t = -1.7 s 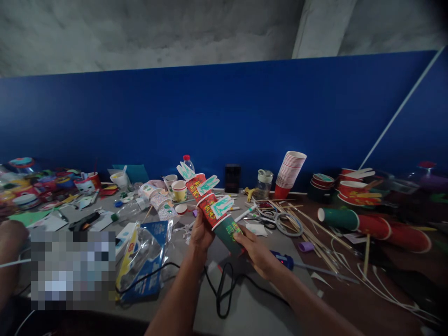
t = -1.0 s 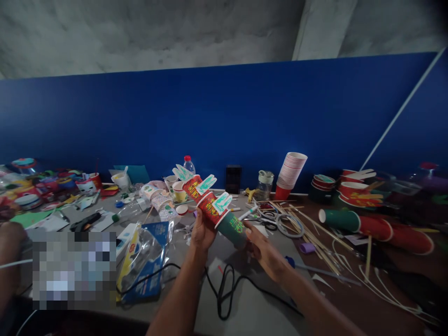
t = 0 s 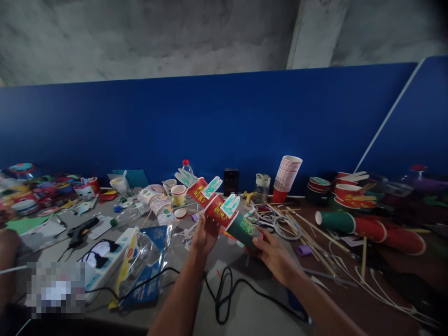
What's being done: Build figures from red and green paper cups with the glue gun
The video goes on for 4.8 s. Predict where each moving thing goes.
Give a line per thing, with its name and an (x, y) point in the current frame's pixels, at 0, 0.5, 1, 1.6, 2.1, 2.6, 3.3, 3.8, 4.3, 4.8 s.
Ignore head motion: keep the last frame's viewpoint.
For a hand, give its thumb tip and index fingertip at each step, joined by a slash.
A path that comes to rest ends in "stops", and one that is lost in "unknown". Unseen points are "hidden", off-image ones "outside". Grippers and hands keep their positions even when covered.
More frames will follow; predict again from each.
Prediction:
red and green paper cup figure: (222, 212) (232, 214) (229, 220) (218, 208) (217, 208) (217, 209) (211, 205) stops
left hand: (201, 210)/(212, 202) (206, 212)/(206, 202) (208, 217)/(215, 208) (208, 211)/(203, 199) (205, 209)/(203, 201) (206, 211)/(202, 203) (200, 208)/(196, 200) (201, 207)/(198, 201) stops
right hand: (254, 236)/(251, 225) (269, 226)/(268, 228) (270, 223)/(267, 228) (297, 212)/(292, 214) unknown

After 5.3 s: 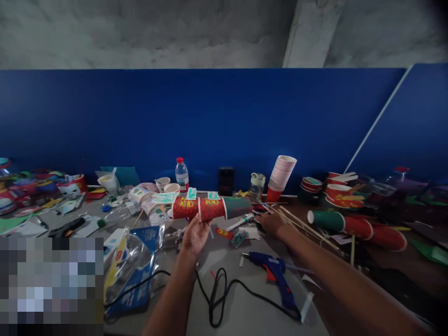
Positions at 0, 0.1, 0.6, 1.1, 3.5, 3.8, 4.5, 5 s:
black-handled scissors: hidden hidden hidden hidden hidden hidden (290, 202) (276, 221)
right hand: (265, 227)/(255, 221) (265, 225)/(254, 219) (262, 226)/(250, 217) (245, 211)/(244, 196) (251, 217)/(252, 212) unknown

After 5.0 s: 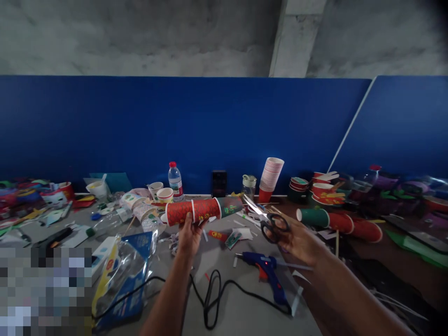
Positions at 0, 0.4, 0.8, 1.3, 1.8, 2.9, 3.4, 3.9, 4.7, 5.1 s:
red and green paper cup figure: (206, 209) (205, 209) (207, 209) (209, 210) (211, 210) (214, 212) stops
black-handled scissors: (266, 220) (250, 265) (240, 281) (224, 257) (224, 253) (227, 253) stops
left hand: (189, 212)/(187, 206) (188, 211)/(188, 205) (190, 211)/(188, 205) (191, 211)/(190, 204) (194, 211)/(193, 205) (197, 212)/(193, 205) (197, 213)/(193, 205) (197, 213)/(192, 205) (200, 213)/(192, 205) (201, 214)/(191, 205)
right hand: (275, 222)/(271, 215) (259, 268)/(249, 262) (248, 283)/(230, 279) (221, 262)/(217, 259) (220, 255)/(218, 257) (223, 253)/(222, 260) (223, 256)/(222, 261) unknown

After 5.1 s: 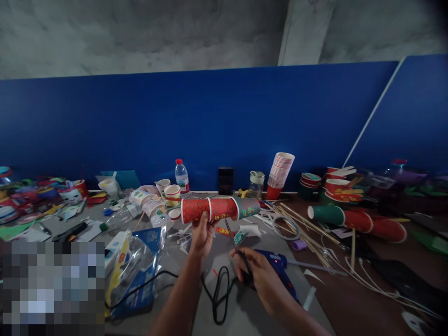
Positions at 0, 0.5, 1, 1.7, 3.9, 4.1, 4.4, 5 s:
red and green paper cup figure: (223, 208) (224, 209) (223, 209) (223, 208) (213, 206) stops
black-handled scissors: (237, 250) (237, 251) (238, 252) (236, 252) (264, 226) stops
long wooden chopstick: hidden hidden hidden hidden hidden hidden (309, 217) (311, 197)
left hand: (208, 210)/(198, 201) (208, 210)/(199, 201) (206, 210)/(199, 202) (207, 211)/(199, 202) (197, 209)/(199, 203) stops
right hand: (234, 254)/(238, 267) (232, 254)/(235, 262) (235, 254)/(235, 261) (233, 254)/(231, 260) unknown

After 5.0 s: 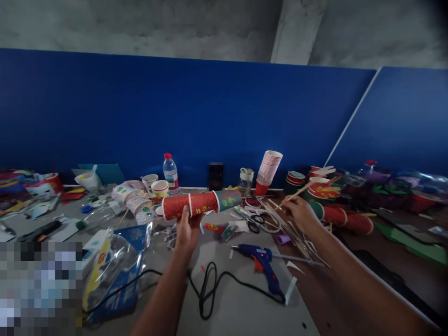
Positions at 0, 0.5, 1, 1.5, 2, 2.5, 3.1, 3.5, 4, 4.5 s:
red and green paper cup figure: (203, 203) (204, 205) (213, 203) (212, 205) (222, 208) (221, 208) (215, 204) (216, 203) (216, 202) (220, 211)
long wooden chopstick: (295, 194) (246, 262) (242, 264) (267, 229) (253, 234) (260, 227) (242, 272) (246, 267) stops
left hand: (186, 204)/(186, 199) (187, 206)/(189, 202) (197, 208)/(196, 206) (195, 206)/(198, 205) (208, 212)/(202, 208) (205, 213)/(206, 213) (205, 211)/(203, 212) (208, 212)/(208, 214) (210, 213)/(209, 214) (212, 213)/(209, 215)
right hand: (279, 199)/(277, 206) (227, 240)/(217, 233) (225, 239)/(214, 231) (249, 218)/(255, 198) (237, 228)/(237, 207) (245, 223)/(245, 203) (228, 248)/(217, 235) (231, 243)/(220, 231) (235, 240)/(224, 232) (234, 242)/(224, 231)

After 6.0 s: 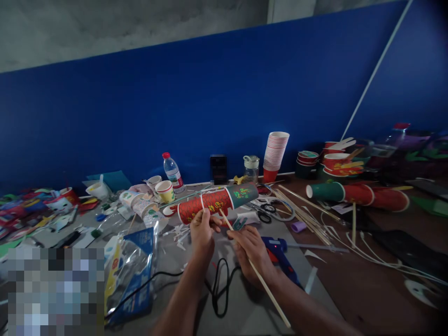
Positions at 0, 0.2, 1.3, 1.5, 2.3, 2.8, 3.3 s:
long wooden chopstick: (253, 266) (253, 266) (252, 267) (252, 265) (259, 253) (244, 270) (253, 269)
right hand: (236, 243)/(224, 233) (236, 242)/(224, 232) (236, 244)/(223, 229) (237, 244)/(224, 228) (242, 234)/(230, 223) (233, 247)/(218, 235) (233, 244)/(222, 231)

